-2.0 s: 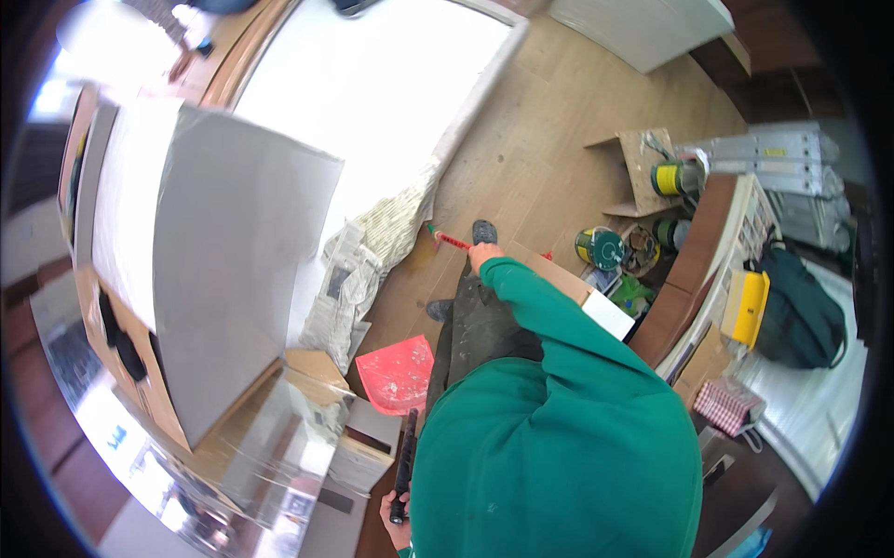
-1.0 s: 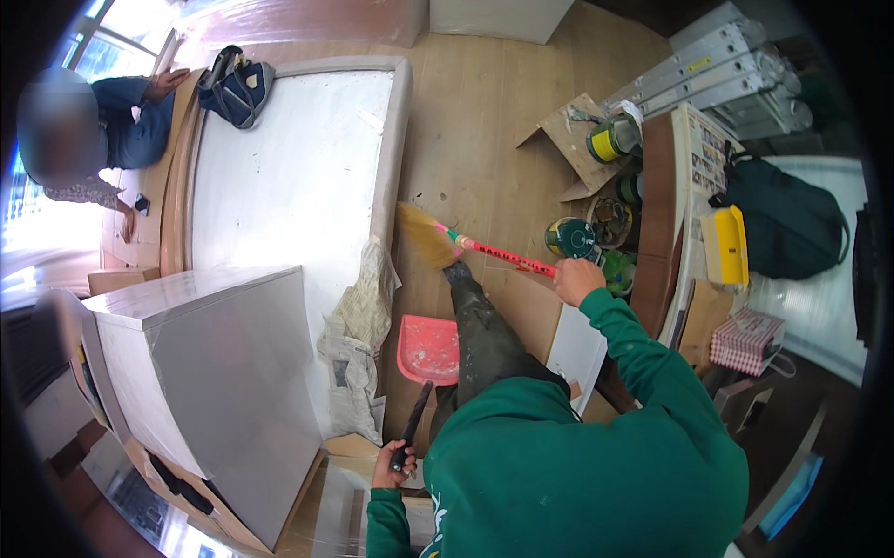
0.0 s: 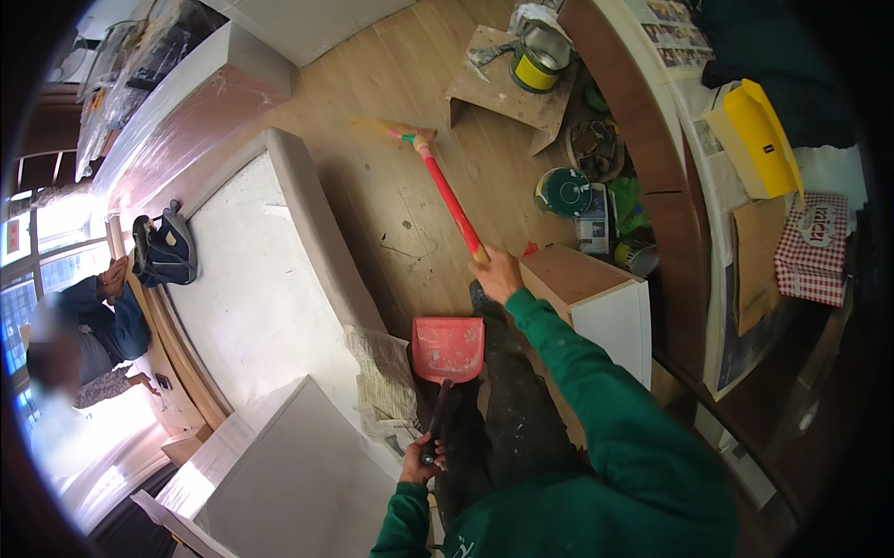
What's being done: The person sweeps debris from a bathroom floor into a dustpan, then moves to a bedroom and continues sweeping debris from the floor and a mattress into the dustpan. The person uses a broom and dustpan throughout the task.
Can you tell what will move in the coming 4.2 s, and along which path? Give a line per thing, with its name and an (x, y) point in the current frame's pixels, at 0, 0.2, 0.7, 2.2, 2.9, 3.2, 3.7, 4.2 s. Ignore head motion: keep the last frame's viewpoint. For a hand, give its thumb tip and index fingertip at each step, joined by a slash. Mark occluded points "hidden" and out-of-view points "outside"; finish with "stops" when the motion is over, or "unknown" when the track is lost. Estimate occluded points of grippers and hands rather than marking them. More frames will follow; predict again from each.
straw broom with red handle: (437, 179) (402, 155) (403, 250) (427, 282) (468, 317) (463, 341) (449, 294) (453, 288)
red dustpan with black handle: (448, 352) (437, 326) (419, 310) (415, 324) (413, 322) (410, 324) (410, 325) (412, 331)
left hand: (427, 434)/(435, 436) (414, 421)/(424, 422) (404, 402)/(417, 401) (412, 397)/(418, 399) (413, 392)/(417, 393) (412, 394)/(416, 396) (412, 393)/(417, 395) (419, 405)/(424, 406)
right hand: (473, 263)/(478, 255) (416, 213)/(423, 208) (458, 300)/(456, 285) (492, 334)/(491, 313) (506, 394)/(517, 376) (525, 427)/(534, 409) (492, 366)/(501, 346) (522, 375)/(526, 350)

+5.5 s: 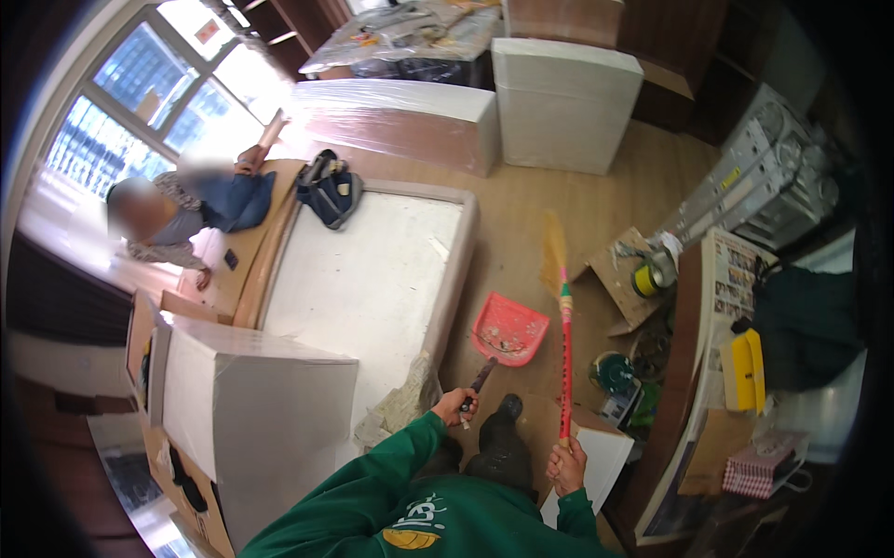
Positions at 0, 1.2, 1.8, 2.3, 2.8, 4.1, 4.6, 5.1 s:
straw broom with red handle: (566, 328) (557, 170) (543, 124) (511, 137) (520, 139) (454, 129) (379, 149) (421, 168)
red dustpan with black handle: (508, 332) (521, 191) (507, 160) (488, 165) (483, 166) (493, 211) stops
left hand: (477, 396)/(474, 398) (497, 245)/(494, 247) (516, 197)/(516, 199) (500, 188)/(501, 190) (504, 191)/(506, 194) (528, 233)/(533, 231) (537, 232)/(541, 228) (528, 225)/(534, 222)
right hand: (556, 447)/(560, 435) (589, 233)/(590, 236) (574, 143)/(575, 149) (520, 164)/(523, 165) (549, 153)/(553, 156) (514, 126)/(512, 128) (402, 156)/(405, 156) (463, 157)/(460, 157)

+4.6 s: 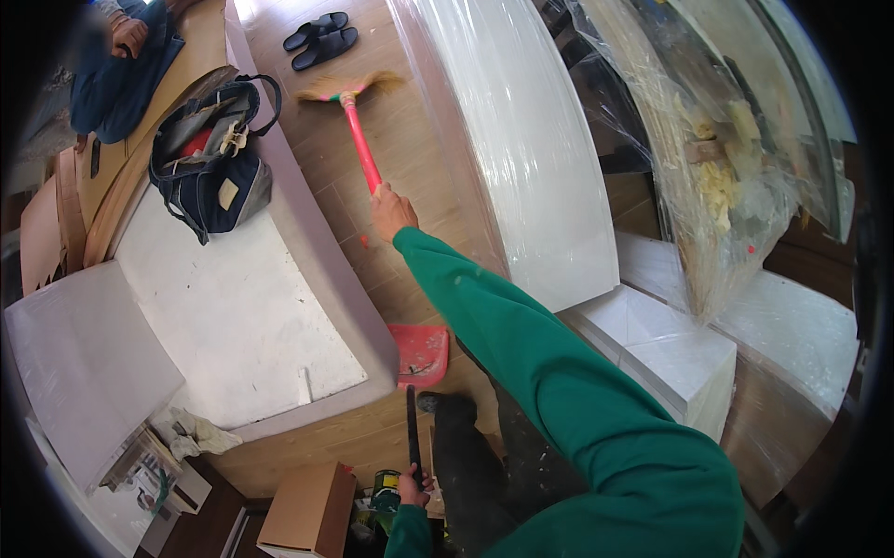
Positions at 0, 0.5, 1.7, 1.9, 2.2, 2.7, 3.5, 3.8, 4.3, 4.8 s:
straw broom with red handle: (358, 137) (384, 251) (454, 436) (486, 423) (445, 362) (457, 466) (398, 485) (372, 440) (354, 431) (335, 445)
red dustpan with black handle: (418, 357) (417, 356) (385, 406) (385, 410) (377, 417) (369, 427) (371, 448) (363, 455) (374, 475) (421, 449)
left hand: (413, 464)/(419, 468) (410, 462)/(416, 467) (377, 451)/(383, 452) (381, 463)/(387, 464) (373, 470)/(378, 472) (381, 480)/(387, 483) (388, 488)/(394, 491) (403, 492)/(409, 493) (461, 512)/(469, 511) (492, 474)/(497, 471)
right hand: (375, 200)/(385, 195) (448, 327)/(450, 307) (518, 486)/(521, 470) (548, 482)/(551, 463) (481, 419)/(490, 404) (539, 512)/(537, 497) (478, 521)/(476, 501) (429, 460)/(427, 444) (425, 448)/(427, 435) (390, 439)/(381, 422)

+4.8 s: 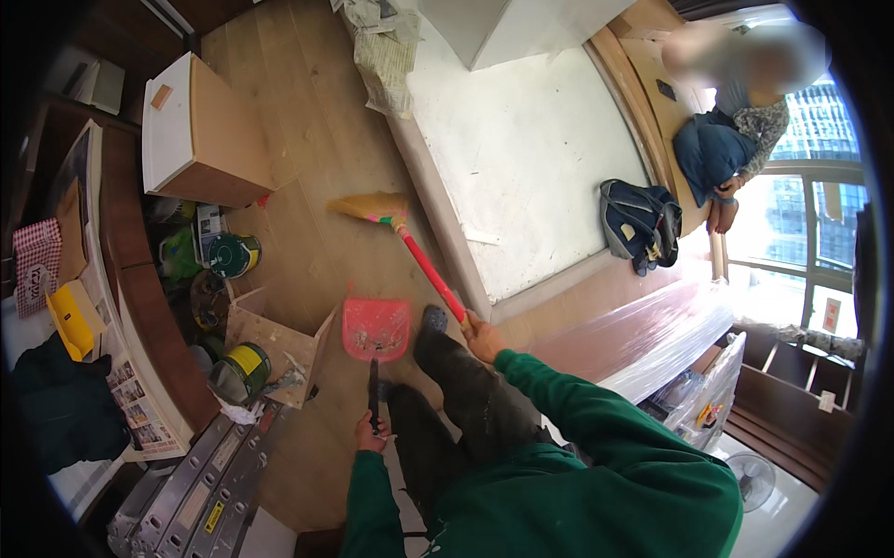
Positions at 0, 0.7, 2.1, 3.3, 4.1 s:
straw broom with red handle: (416, 254) (423, 308) (577, 206) (568, 141) (519, 216)
red dustpan with black handle: (376, 331) (366, 321) (419, 40) (509, 63) (540, 87)
left hand: (368, 409)/(372, 413) (360, 420)/(360, 427) (224, 126)/(225, 144) outside outside
right hand: (463, 330)/(467, 317) (543, 420)/(541, 413) (576, 323)/(564, 330) (499, 184)/(507, 191) (412, 214)/(424, 226)

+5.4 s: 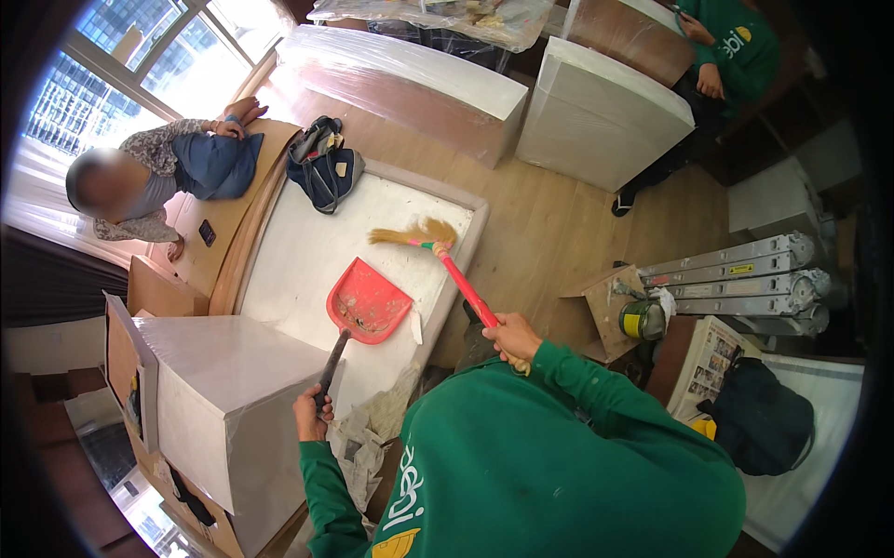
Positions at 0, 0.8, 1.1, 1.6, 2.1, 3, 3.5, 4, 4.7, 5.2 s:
straw broom with red handle: (457, 276) (460, 257) (418, 303) (439, 269) (410, 316) (427, 336) (399, 319) (460, 335) (584, 269) (580, 322)
left hand: (316, 386)/(320, 390) (306, 370)/(313, 374) (293, 348)/(300, 352) (294, 340)/(299, 345) (299, 341)/(305, 347) (297, 344)/(301, 348) (295, 343)/(295, 343) (263, 308)/(266, 280) (415, 336)/(423, 328) (443, 355)/(449, 348)
right hand: (487, 331)/(487, 326) (475, 308)/(475, 309) (438, 342)/(445, 347) (491, 319)/(490, 321) (476, 348)/(474, 344) (516, 367)/(499, 347) (493, 373)/(477, 348) (514, 393)/(510, 373) (599, 325)/(599, 322) (582, 350)/(583, 355)

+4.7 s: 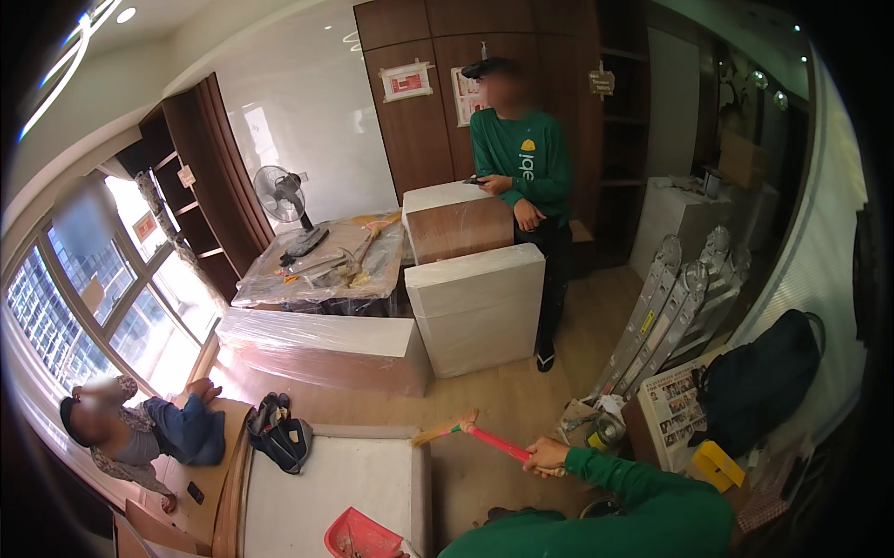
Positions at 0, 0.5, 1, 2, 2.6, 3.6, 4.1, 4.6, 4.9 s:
straw broom with red handle: (486, 438) (530, 474) (541, 494) (509, 516) (513, 507) (542, 485) (521, 455) (404, 479) (376, 481)
red dustpan with black handle: (362, 537) (362, 537) (362, 537) (362, 537) (362, 537) (369, 557) outside outside outside
white scrap strip: (408, 547) (408, 547) (408, 547) (394, 553) outside stops
left hand: (384, 541)/(390, 535) (414, 548)/(419, 542) outside/(403, 557) (406, 552)/outside outside outside outside outside outside
right hand: (523, 468)/(527, 466) (545, 492)/(550, 495) (564, 506)/(566, 506) (545, 537)/(553, 523) (551, 532)/(556, 520) (560, 504)/(566, 505) (567, 454)/(565, 450) (522, 456)/(503, 442) (479, 482)/(461, 464)

